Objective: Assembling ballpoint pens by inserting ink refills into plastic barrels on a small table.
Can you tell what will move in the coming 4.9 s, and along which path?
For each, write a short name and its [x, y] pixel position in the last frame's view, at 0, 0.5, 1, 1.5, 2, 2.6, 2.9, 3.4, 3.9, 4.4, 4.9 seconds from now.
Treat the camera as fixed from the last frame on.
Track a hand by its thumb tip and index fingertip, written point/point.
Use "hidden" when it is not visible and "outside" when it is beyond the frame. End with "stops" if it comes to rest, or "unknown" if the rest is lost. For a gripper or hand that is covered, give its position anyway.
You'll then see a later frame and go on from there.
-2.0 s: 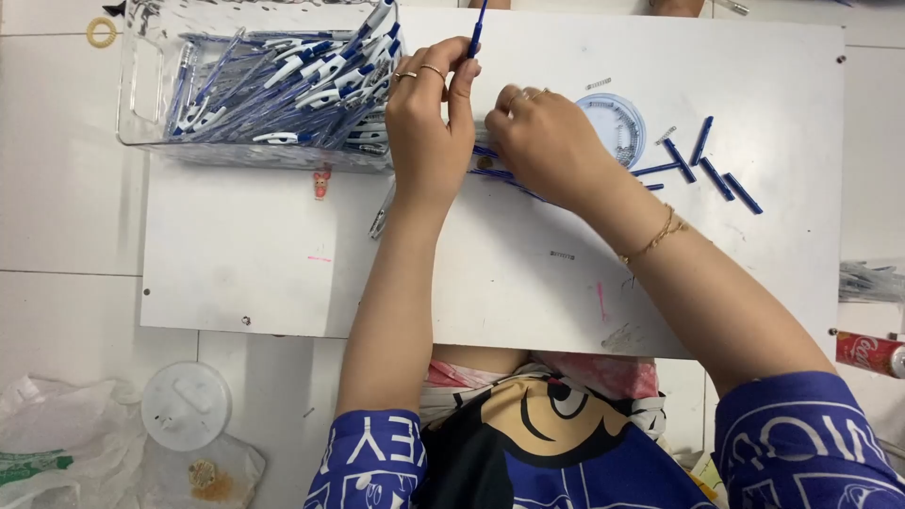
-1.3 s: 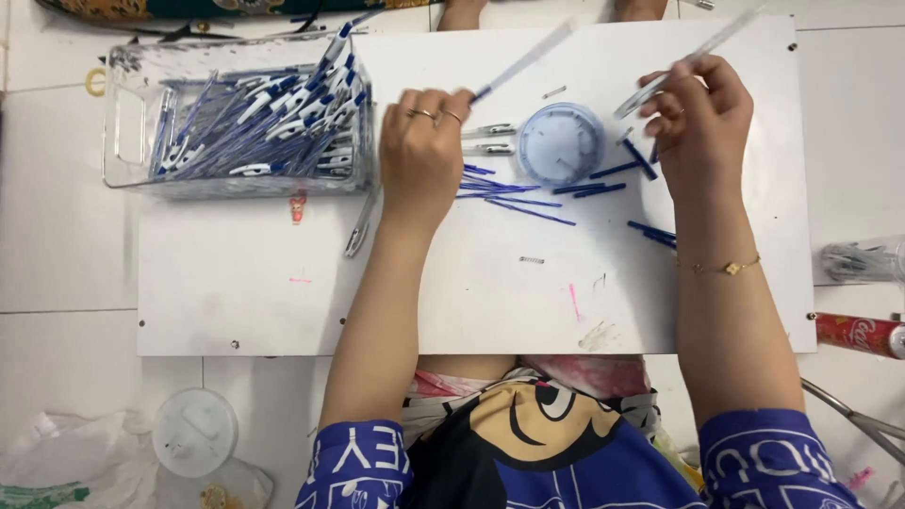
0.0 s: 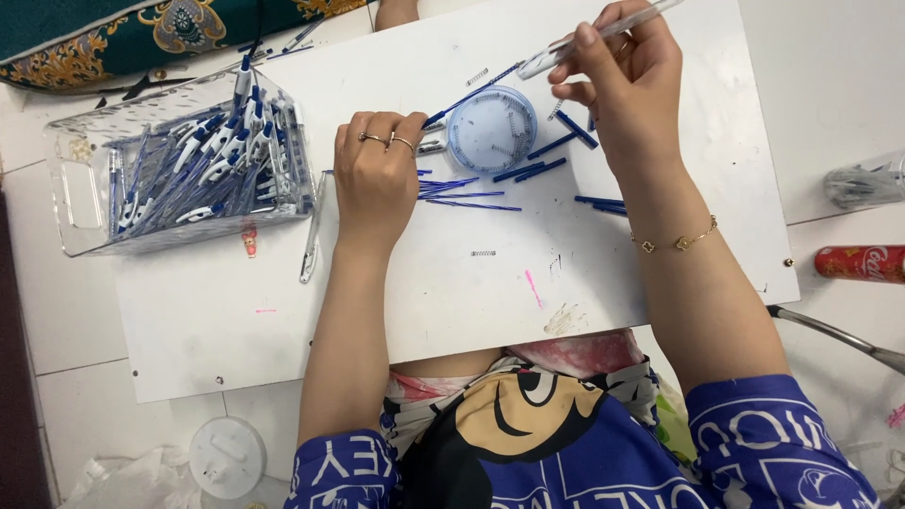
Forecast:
clear pen barrel with white clip: [600, 35] [608, 33] [537, 93] [512, 116] [510, 135] [521, 116] [532, 106] [510, 118] [420, 90] hidden hidden
blue ink refill: [479, 91] [483, 90] [487, 113] [503, 123] [510, 135] [521, 116] [532, 106] [510, 118] [420, 90] hidden hidden
dark blue pen plunger tube: [434, 119] [433, 119] [446, 129] [434, 169] [428, 197] [456, 189] [462, 183] [468, 182] hidden hidden hidden
left hand: [411, 129]/[421, 115] [412, 128]/[421, 114] [425, 135]/[436, 123] [468, 173]/[448, 140] [262, 174]/[340, 131] [429, 147]/[477, 170] [502, 212]/[513, 192] [486, 180]/[505, 200] [431, 135]/[454, 155] [263, 134]/[303, 127] [433, 184]/[437, 168]
right hand: [581, 33]/[594, 32] [595, 27]/[601, 27] [503, 99]/[515, 95] [486, 129]/[493, 124] [486, 144]/[490, 140] [500, 124]/[502, 127] [507, 110]/[509, 118] [483, 137]/[488, 139] [501, 94]/[489, 137] [494, 107]/[489, 142] [492, 171]/[478, 153]

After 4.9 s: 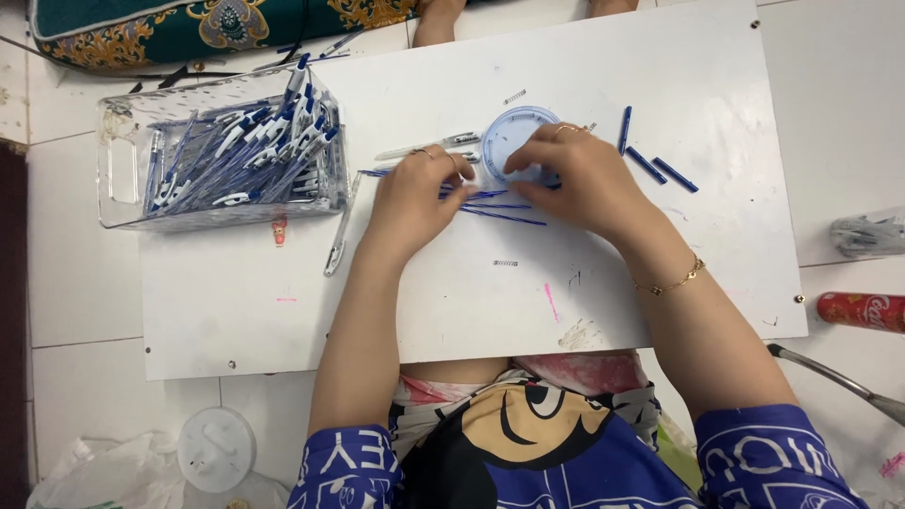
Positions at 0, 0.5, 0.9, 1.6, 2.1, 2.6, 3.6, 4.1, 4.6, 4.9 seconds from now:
blue ink refill: hidden [479, 192] [565, 114] [574, 86] [566, 89] [557, 99] [540, 104] [527, 148] stops
left hand: [464, 193]/[469, 178] [456, 183]/[460, 176] [506, 188]/[507, 146] [517, 198]/[520, 170] [495, 155]/[474, 118] [497, 156]/[485, 123] [488, 144]/[472, 97] [506, 154]/[502, 150] [494, 157]/[492, 154] [498, 156]/[496, 154]
right hand: [524, 185]/[513, 167] [509, 189]/[499, 185] [620, 105]/[611, 106] [622, 75]/[614, 78] [615, 77]/[606, 81] [606, 83]/[595, 83] [584, 96]/[580, 94] [553, 137]/[555, 139] [632, 157]/[651, 142] [646, 163]/[642, 153]

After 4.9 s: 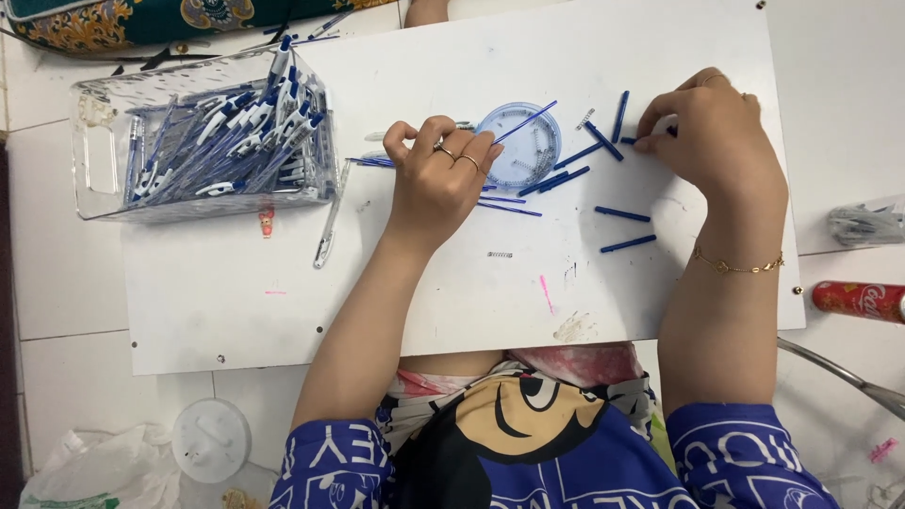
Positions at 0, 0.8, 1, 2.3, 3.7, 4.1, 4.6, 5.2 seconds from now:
clear pen barrel with white clip: hidden hidden hidden [430, 147] [458, 121] [495, 140] [505, 150] [229, 123]
blue ink refill: [520, 124] [528, 129] [529, 128] [534, 108] [538, 101] [492, 141] hidden hidden
dark blue pen plunger tube: [636, 141] [606, 82] [588, 89] [598, 85] [612, 76] [545, 132] hidden hidden
left hand: [493, 141]/[491, 139] [501, 144]/[497, 142] [500, 143]/[496, 142] [416, 153]/[421, 128] [442, 131]/[454, 108] [481, 144]/[492, 122] [486, 152]/[502, 132] [256, 136]/[259, 137]
right hand: [646, 147]/[643, 136] [605, 80]/[603, 68] [591, 86]/[588, 75] [595, 91]/[601, 73] [608, 82]/[615, 67] [559, 110]/[543, 108] [551, 156]/[508, 87] [629, 71]/[642, 48]

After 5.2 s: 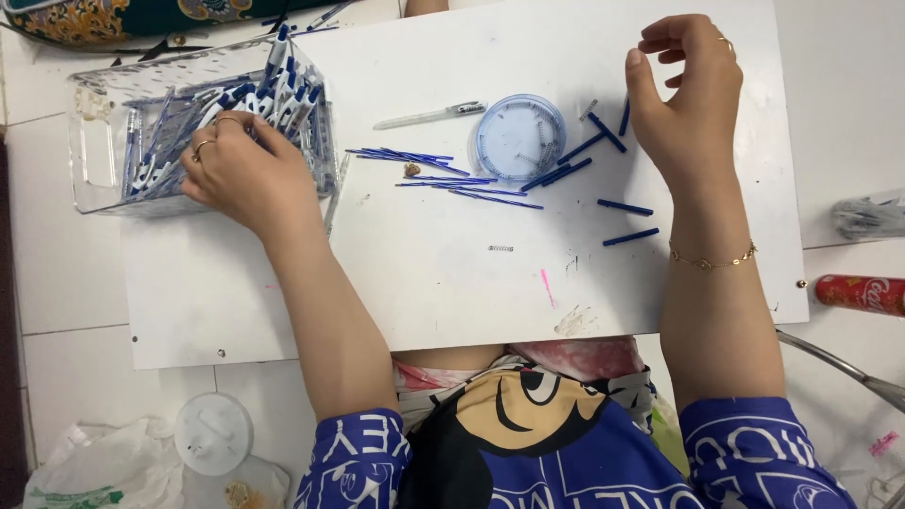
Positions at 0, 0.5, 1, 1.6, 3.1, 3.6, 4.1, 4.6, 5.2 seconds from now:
blue ink refill: hidden hidden hidden [438, 161] [521, 224] [530, 210] [572, 101] [572, 102] [565, 107]
small metal spring: [588, 110] [588, 110] [584, 113] [580, 116] hidden hidden [482, 127] [498, 131] [503, 137]
left hand: [254, 127]/[258, 127] [266, 79]/[271, 76] [431, 131]/[438, 105] [440, 158]/[442, 164] [524, 187]/[525, 173] [525, 186]/[527, 181] [474, 142]/[468, 138] [484, 147]/[479, 147] [490, 155]/[482, 154]
right hand: [636, 58]/[650, 34] [671, 76]/[658, 70] [611, 103]/[586, 88] [585, 101]/[589, 101] [542, 178]/[530, 192] [538, 168]/[528, 183] [648, 56]/[615, 71] [659, 60]/[625, 72] [641, 65]/[611, 77]

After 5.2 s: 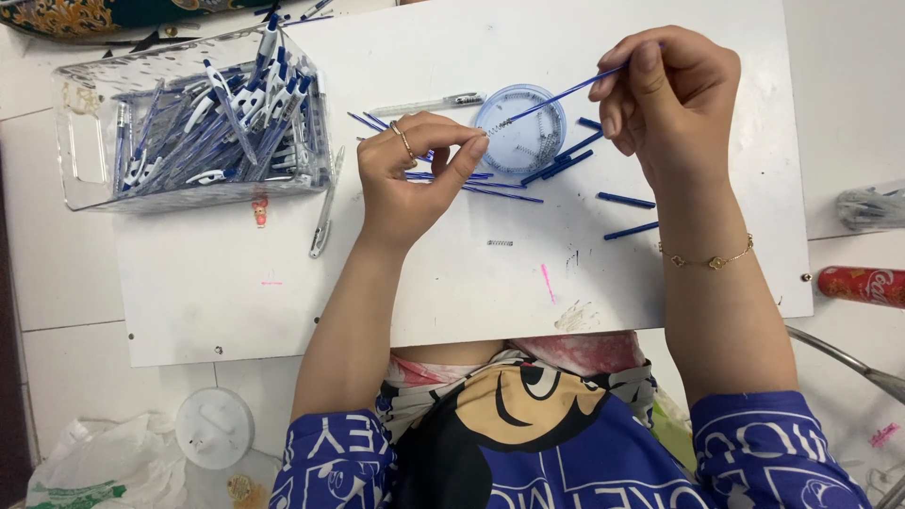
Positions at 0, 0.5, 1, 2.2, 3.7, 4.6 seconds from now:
clear pen barrel with white clip: [428, 103] [428, 103] [451, 97] [468, 110] [444, 155] [437, 156]
blue ink refill: [563, 95] [573, 69] [583, 54] [532, 91] [503, 134] [501, 133]
dark blue pen plunger tube: hidden hidden hidden hidden [606, 91] [547, 118]
small metal spring: [498, 127] [535, 86] [547, 65] hidden hidden hidden
left hand: [486, 146]/[477, 145] [428, 103]/[414, 81] [441, 124]/[440, 82] [459, 109]/[462, 99] [493, 130]/[476, 134] [488, 130]/[472, 133]
right hand: [641, 50]/[611, 62] [646, 30]/[611, 40] [665, 19]/[632, 27] [579, 63]/[558, 72] [614, 92]/[636, 86] [545, 127]/[532, 118]

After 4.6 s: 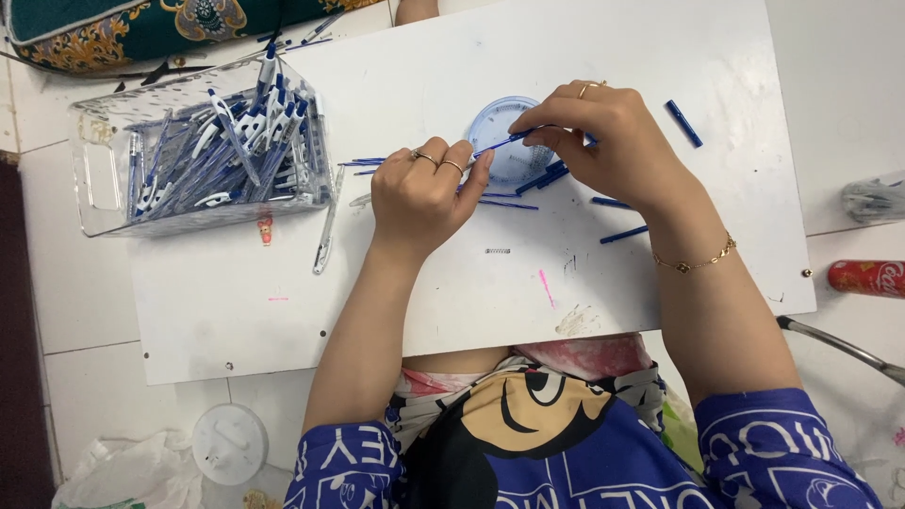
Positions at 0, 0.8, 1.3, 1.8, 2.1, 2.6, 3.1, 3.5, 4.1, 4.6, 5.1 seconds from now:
clear pen barrel with white clip: [421, 175] [446, 169] [443, 163] [220, 127] hidden hidden hidden hidden hidden hidden hidden
blue ink refill: hidden hidden hidden hidden hidden [408, 163] [434, 119] [424, 118] [420, 129] [473, 147] [501, 96]
dark blue pen plunger tube: [534, 131] [515, 145] hidden hidden hidden hidden hidden hidden hidden hidden hidden
left hand: [479, 145]/[463, 148] [492, 153]/[479, 106] [478, 146]/[498, 111] [231, 124]/[219, 101] [324, 114]/[330, 102] [384, 166]/[383, 164] [415, 127]/[416, 131] [444, 128]/[435, 122] [455, 140]/[443, 135] [491, 163]/[485, 157] [355, 194]/[325, 155]
right hand: [533, 140]/[520, 132] [523, 160]/[492, 95] [499, 230]/[526, 72] [541, 115]/[527, 71] [536, 141]/[531, 123] [529, 146]/[531, 151] [511, 154]/[502, 134] [482, 174]/[478, 144] [479, 176]/[476, 148] [487, 182]/[487, 163] [504, 145]/[506, 136]

